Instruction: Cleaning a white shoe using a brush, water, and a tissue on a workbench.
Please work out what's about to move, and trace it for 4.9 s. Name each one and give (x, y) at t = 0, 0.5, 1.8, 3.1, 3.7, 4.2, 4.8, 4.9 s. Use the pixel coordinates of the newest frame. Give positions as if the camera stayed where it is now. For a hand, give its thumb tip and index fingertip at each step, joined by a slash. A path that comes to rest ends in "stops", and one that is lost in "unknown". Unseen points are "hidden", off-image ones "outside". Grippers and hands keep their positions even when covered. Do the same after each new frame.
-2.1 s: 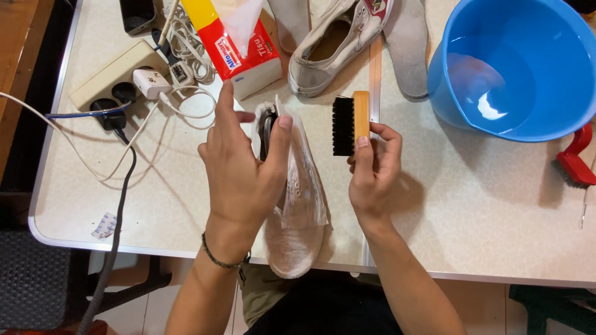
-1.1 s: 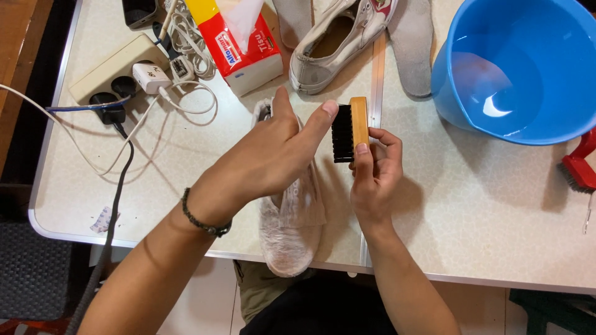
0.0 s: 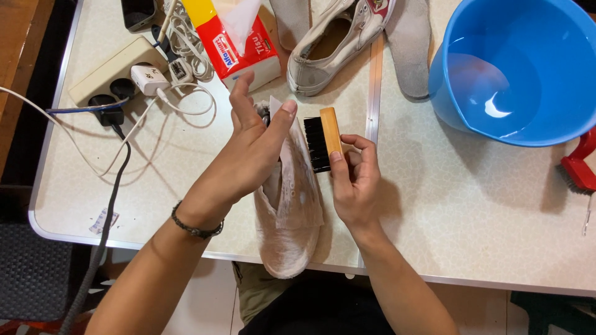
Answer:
wooden brush with black bristles: (323, 140) (305, 144) (316, 149) (323, 162) (352, 144) (336, 146) (318, 154) (323, 153)
left hand: (288, 102)/(251, 73) (257, 87)/(245, 63) (259, 91)/(246, 67) (260, 95)/(245, 69) (261, 98)/(250, 68) (264, 98)/(250, 68) stops
right hand: (336, 154)/(340, 141) (311, 157)/(319, 140) (321, 159)/(329, 142) (321, 179)/(334, 160) (359, 160)/(347, 166) (344, 161)/(333, 152) (329, 170)/(320, 167) (333, 169)/(328, 163)

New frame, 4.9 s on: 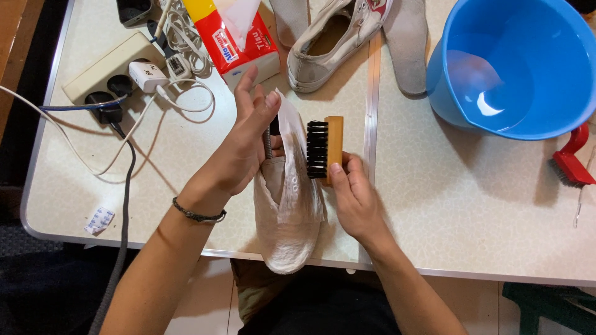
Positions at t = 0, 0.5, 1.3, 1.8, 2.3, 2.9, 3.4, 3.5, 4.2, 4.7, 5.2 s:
wooden brush with black bristles: (326, 149) (321, 188) (289, 232) (319, 169) (319, 131) (333, 138) (320, 177) (337, 185) (331, 210) (333, 207) (331, 198)
left hand: (274, 93)/(253, 64) (270, 93)/(253, 66) (273, 90)/(258, 62) (277, 89)/(258, 62) (268, 89)/(253, 63) (285, 98)/(258, 65) (293, 102)/(262, 66) (293, 103)/(262, 66) (292, 103)/(263, 65) (291, 103)/(263, 67) (300, 113)/(258, 69)
right hand: (336, 165)/(330, 159) (325, 208)/(341, 180) (293, 255)/(292, 246) (332, 187)/(343, 160) (331, 145)/(334, 126) (341, 153)/(348, 134) (328, 195)/(336, 168) (339, 202)/(351, 180) (329, 228)/(336, 209) (338, 226)/(351, 197) (344, 213)/(357, 184)

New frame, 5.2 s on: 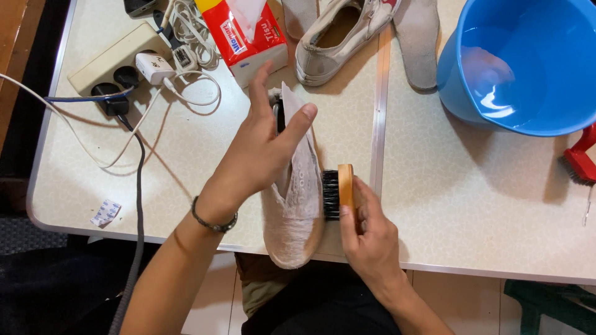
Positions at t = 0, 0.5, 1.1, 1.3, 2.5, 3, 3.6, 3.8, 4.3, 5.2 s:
wooden brush with black bristles: (339, 194) (345, 178) (343, 191) (336, 190) (364, 196) (384, 167) (383, 142) (388, 136) (395, 131) (357, 150)
white shoe covered with wet tissue: (292, 184) (293, 184) (285, 182) (284, 183) (283, 156) (297, 184) (303, 197) (302, 197) (299, 203) (304, 203)
left hand: (312, 107)/(268, 61) (275, 125)/(264, 126) (256, 146)/(251, 150) (258, 149)/(253, 153) (243, 151)/(241, 149) (267, 176)/(269, 179) (281, 186)/(277, 185) (281, 188)/(277, 185) (273, 192)/(273, 191) (295, 199)/(288, 196)
right hand: (352, 209)/(365, 180) (357, 196)/(362, 172) (348, 217)/(372, 187) (353, 212)/(370, 181) (371, 224)/(384, 199) (390, 197)/(405, 177) (390, 175)/(406, 152) (397, 166)/(411, 148) (397, 159)/(409, 141) (359, 183)/(377, 159)

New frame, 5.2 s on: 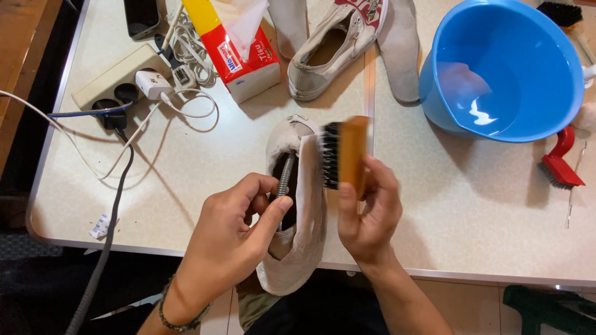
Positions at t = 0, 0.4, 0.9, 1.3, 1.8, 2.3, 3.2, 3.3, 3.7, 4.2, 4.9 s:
wooden brush with black bristles: (344, 155) (365, 160) (335, 159) (331, 161) (353, 160) (327, 160) (343, 160) (329, 161) (329, 161) (370, 145) (344, 150)
left hand: (287, 201)/(281, 199) (287, 200)/(283, 200) (296, 201)/(288, 198) (292, 201)/(286, 201) (290, 197)/(287, 200) (291, 201)/(285, 204) (287, 200)/(283, 204) (287, 201)/(283, 203) (285, 201)/(282, 205) (279, 203)/(277, 206) (278, 213)/(277, 211)
right hand: (346, 186)/(363, 163) (363, 192)/(382, 173) (345, 187)/(361, 166) (339, 190)/(352, 167) (355, 193)/(377, 170) (340, 187)/(350, 160) (343, 193)/(368, 173) (333, 188)/(347, 171) (335, 187)/(349, 164) (378, 176)/(394, 153) (365, 173)/(367, 147)

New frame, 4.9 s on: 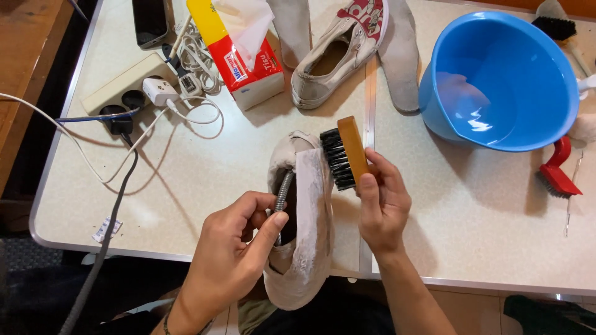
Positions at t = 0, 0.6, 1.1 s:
wooden brush with black bristles: (346, 155) (383, 150) (347, 168)
right hand: (367, 178)/(368, 153) (388, 178)/(400, 158) (359, 195)/(368, 168)

